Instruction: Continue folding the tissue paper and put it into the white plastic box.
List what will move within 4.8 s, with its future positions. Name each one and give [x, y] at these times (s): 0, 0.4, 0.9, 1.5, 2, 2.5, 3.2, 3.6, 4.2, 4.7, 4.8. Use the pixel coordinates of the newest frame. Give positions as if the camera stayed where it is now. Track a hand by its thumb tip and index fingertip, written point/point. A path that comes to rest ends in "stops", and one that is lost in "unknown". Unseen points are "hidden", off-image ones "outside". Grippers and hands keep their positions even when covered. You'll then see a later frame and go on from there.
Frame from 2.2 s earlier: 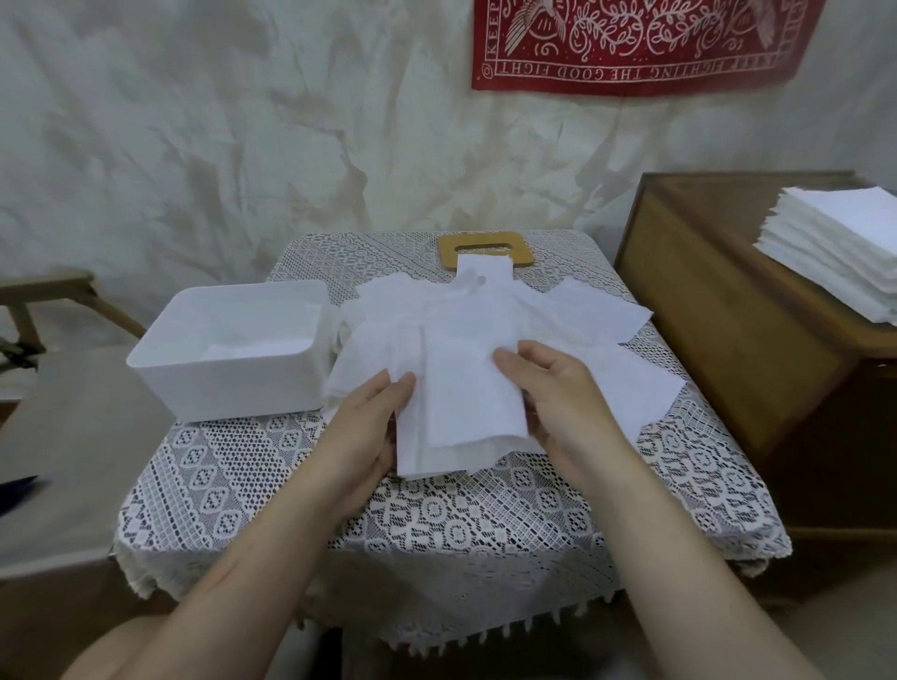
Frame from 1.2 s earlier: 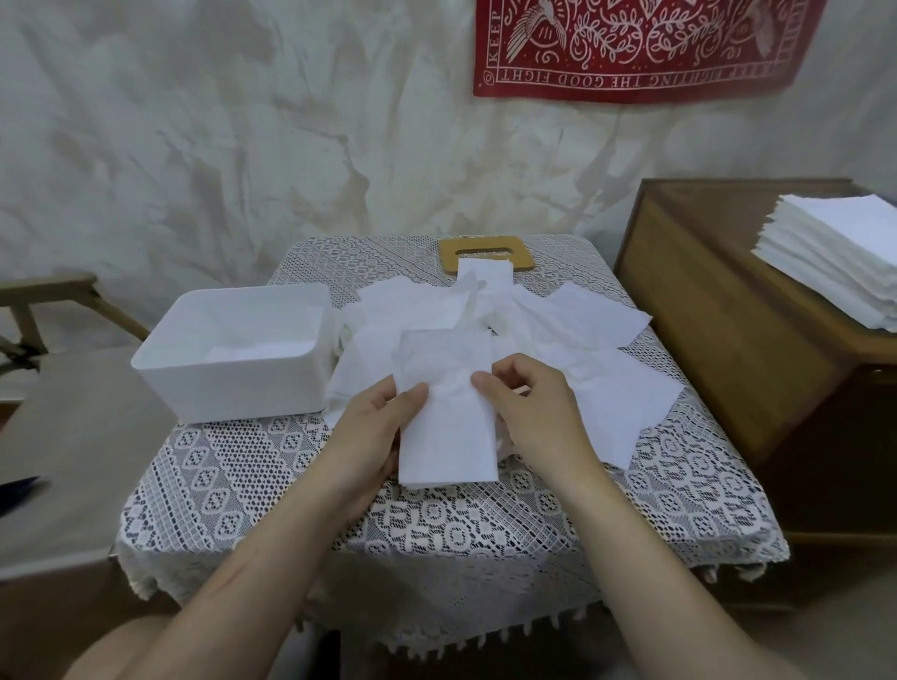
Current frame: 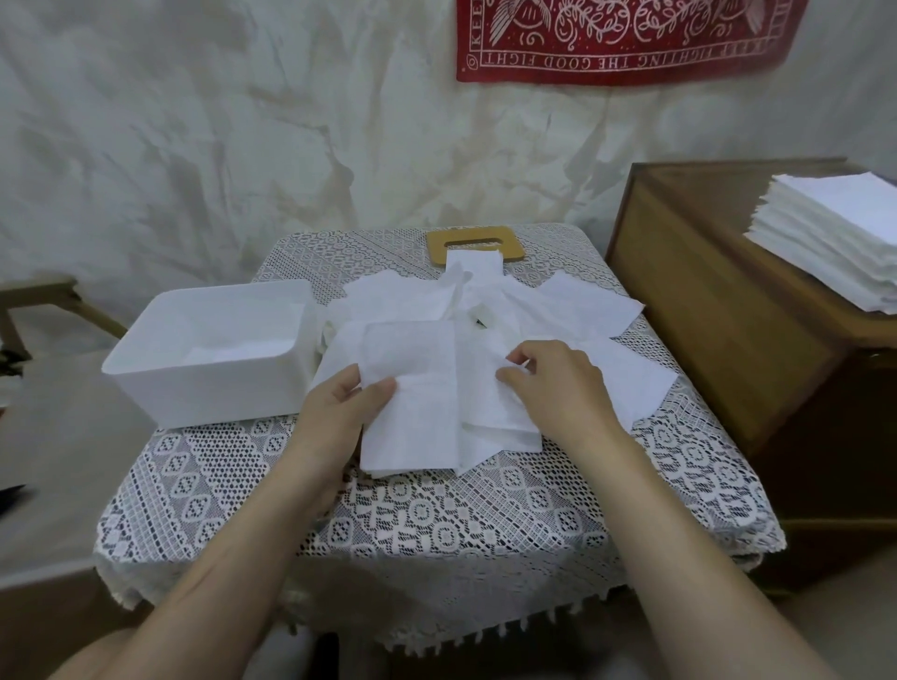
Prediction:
stack of folded white tissues: [409, 395] [419, 399] [415, 393] [435, 402] [435, 401] [432, 399] [400, 392] [401, 392] [406, 390] stops
white tissue sheet: [496, 393] [510, 401] [520, 355] [445, 397] hidden hidden hidden hidden hidden hidden hidden
white tissue sheet: hidden hidden hidden hidden hidden hidden [482, 403] [484, 402] [511, 395] [523, 379] [509, 409]
left hand: [391, 380]/[400, 371] [393, 382]/[409, 374] [387, 374]/[403, 368] [398, 364]/[425, 366] [411, 383]/[425, 366] [416, 389]/[423, 377] [382, 380]/[392, 370] [383, 383]/[393, 370] [388, 381]/[399, 369] stops
right hand: [505, 370]/[506, 375] [515, 384]/[552, 408] [541, 329]/[536, 349] [460, 370]/[462, 392] [464, 357]/[477, 355] [465, 382]/[468, 402] [500, 381]/[498, 353] [504, 363]/[509, 370] [536, 384]/[543, 385] [541, 370]/[542, 373] [521, 391]/[525, 400]

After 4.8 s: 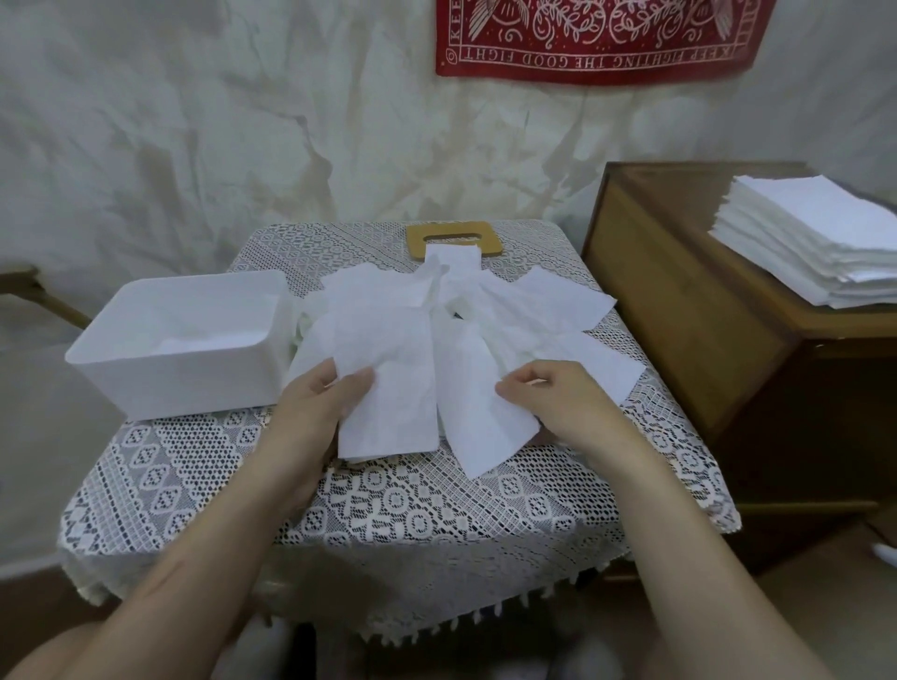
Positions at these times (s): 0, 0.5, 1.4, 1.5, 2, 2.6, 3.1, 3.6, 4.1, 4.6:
stack of folded white tissues: [387, 381] [381, 384] [410, 389] [412, 386] [411, 388] [395, 391] [382, 383] stops
white tissue sheet: [484, 400] [483, 394] [427, 377] [420, 381] hidden hidden hidden hidden hidden hidden
white tissue sheet: hidden hidden hidden hidden hidden hidden [461, 352] [461, 353] [468, 373] [463, 378]
left hand: [368, 372]/[381, 362] [360, 364]/[374, 347] [371, 354]/[399, 351] [363, 348]/[406, 350] [389, 376]/[402, 360] [373, 373]/[383, 378] [357, 369]/[373, 363] [359, 374]/[375, 370] stops
right hand: [495, 382]/[499, 391] [497, 370]/[499, 372] [451, 350]/[452, 360] [443, 352]/[446, 362] [442, 357]/[444, 360] [443, 376]/[440, 389] [487, 390]/[498, 374] [482, 373]/[491, 357] [501, 364]/[507, 365] [506, 389]/[484, 371]

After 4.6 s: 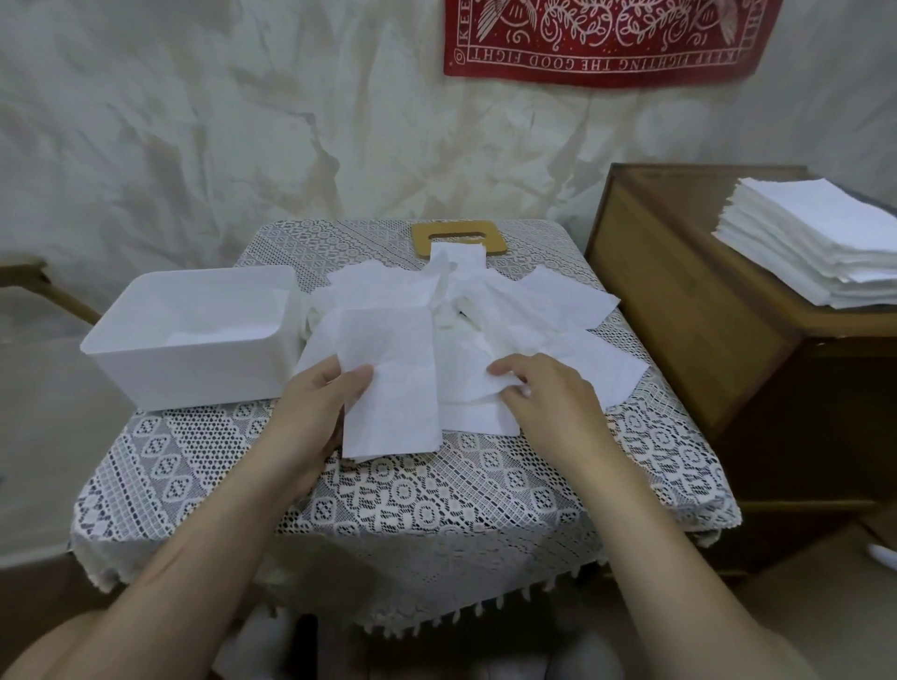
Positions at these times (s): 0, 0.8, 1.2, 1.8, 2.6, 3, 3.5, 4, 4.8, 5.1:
stack of folded white tissues: [390, 381] [395, 381] [414, 388] [420, 384] [408, 421] [433, 404] [405, 369] [187, 281] [207, 332] [218, 328]
white tissue sheet: [469, 373] [513, 365] [431, 365] [421, 381] hidden hidden hidden hidden hidden hidden
left hand: [367, 369]/[380, 365] [373, 365]/[388, 359] [378, 360]/[401, 358] [390, 362]/[406, 361] [404, 398]/[401, 344] [402, 406]/[393, 354] [346, 356]/[342, 323] [114, 274]/[77, 313] [144, 308]/[124, 314] [155, 322]/[142, 338]
right hand: [511, 384]/[490, 367] [530, 348]/[541, 372] [460, 349]/[451, 350] [439, 361]/[434, 364] [451, 384]/[447, 373] [472, 404]/[477, 363] [469, 354]/[465, 356] [253, 259]/[269, 290] [272, 302]/[279, 306] [291, 312]/[285, 309]

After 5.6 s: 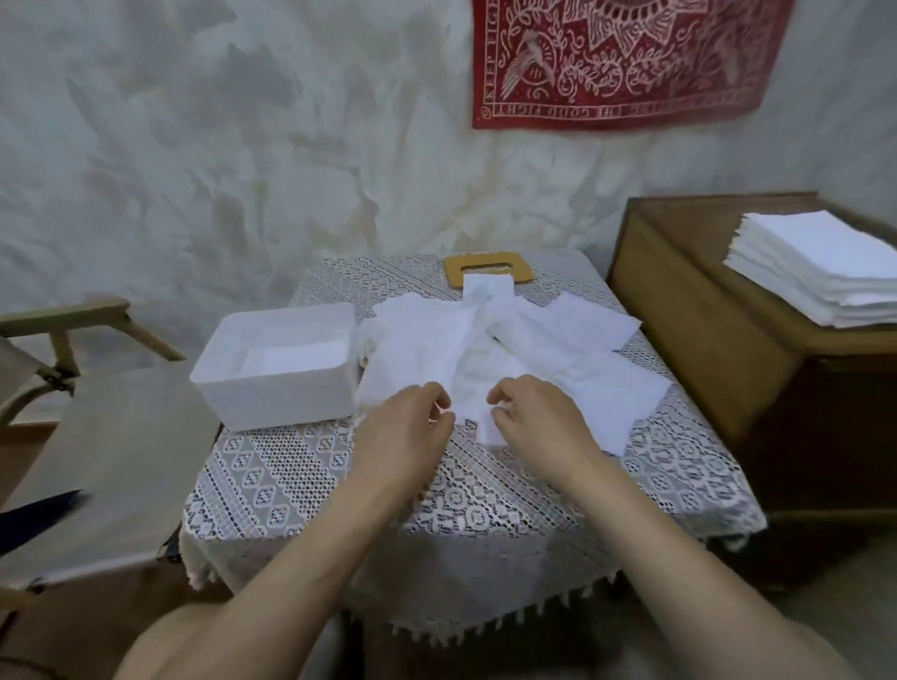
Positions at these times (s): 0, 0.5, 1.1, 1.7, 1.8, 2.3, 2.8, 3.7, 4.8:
folded white tissues: [498, 404] [498, 404] [493, 417] [489, 427] [491, 413] [469, 418] [415, 401] [446, 406] [455, 410]
white tissue sheet: hidden hidden hidden hidden hidden [449, 339] [451, 334] [541, 384] [477, 398]
left hand: [451, 405]/[447, 399] [477, 407]/[480, 394] [451, 428]/[459, 425] [454, 409]/[457, 401] [464, 403]/[459, 384] [454, 400]/[459, 394] [397, 385]/[408, 375] [430, 389]/[442, 386] [423, 378]/[447, 378]
right hand: [496, 404]/[488, 399] [517, 407]/[521, 387] [517, 418]/[525, 408] [499, 397]/[501, 397] [501, 393]/[499, 389] [490, 392]/[493, 403] [461, 329]/[470, 352] [573, 354]/[586, 347] [491, 368]/[494, 381]

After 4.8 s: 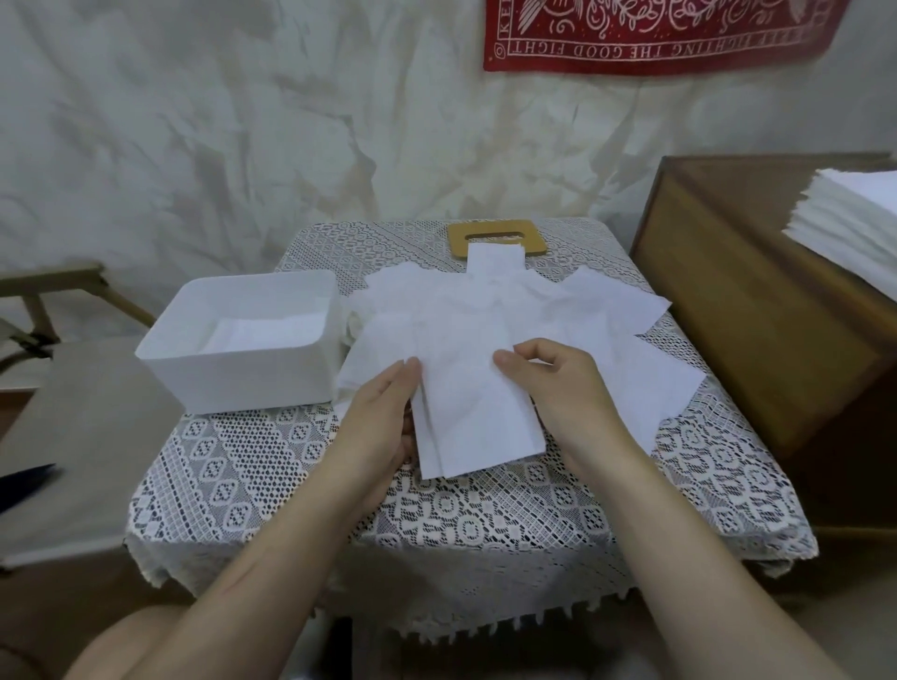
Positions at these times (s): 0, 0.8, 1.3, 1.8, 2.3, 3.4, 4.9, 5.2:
folded white tissues: [451, 401] [456, 400] [449, 392] [445, 384] [433, 382] [430, 381] [458, 382] [443, 383]
white tissue sheet: [476, 390] [457, 398] hidden hidden hidden hidden hidden hidden
white tissue sheet: hidden hidden hidden [535, 333] [528, 356] [529, 365] [461, 380] hidden
left hand: [415, 361]/[443, 363] [420, 362]/[445, 361] [436, 373]/[446, 367] [433, 370]/[443, 371] [418, 366]/[430, 368] [415, 363]/[430, 361] [441, 362]/[448, 356] [428, 363]/[434, 357]
right hand: [496, 353]/[499, 368] [477, 356]/[488, 359] [476, 373]/[477, 387] [483, 357]/[482, 371] [551, 344]/[572, 317] [534, 319]/[537, 324] [497, 361]/[497, 376] [576, 355]/[571, 343]

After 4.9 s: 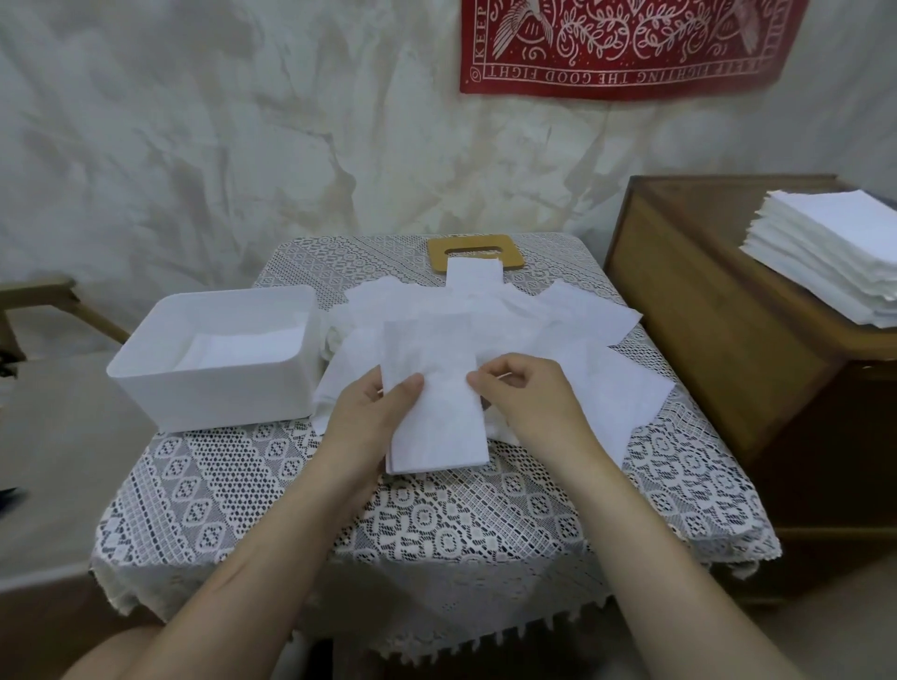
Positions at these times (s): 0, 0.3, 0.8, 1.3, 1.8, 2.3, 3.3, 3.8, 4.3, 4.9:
folded white tissues: [435, 395] [420, 396] [417, 401] [405, 402] [414, 401] [419, 403] [418, 402] [418, 402] [404, 391] [399, 395]
white tissue sheet: hidden [507, 345] [507, 345] [502, 335] [512, 339] [541, 381] [538, 388] [557, 377] [529, 374] [536, 409]
left hand: [418, 376]/[425, 370] [405, 377]/[411, 371] [403, 382]/[412, 374] [390, 382]/[400, 372] [400, 382]/[412, 374] [407, 383]/[416, 378] [405, 382]/[416, 376] [405, 381]/[415, 375] [388, 370]/[396, 359] [386, 371]/[395, 359]
right hand: [472, 373]/[473, 388] [549, 367]/[544, 355] [530, 365]/[518, 335] [516, 339]/[512, 342] [559, 345]/[558, 328] [559, 353]/[567, 345] [565, 360]/[603, 381] [601, 348]/[609, 374] [574, 314]/[549, 321] [567, 396]/[602, 412]

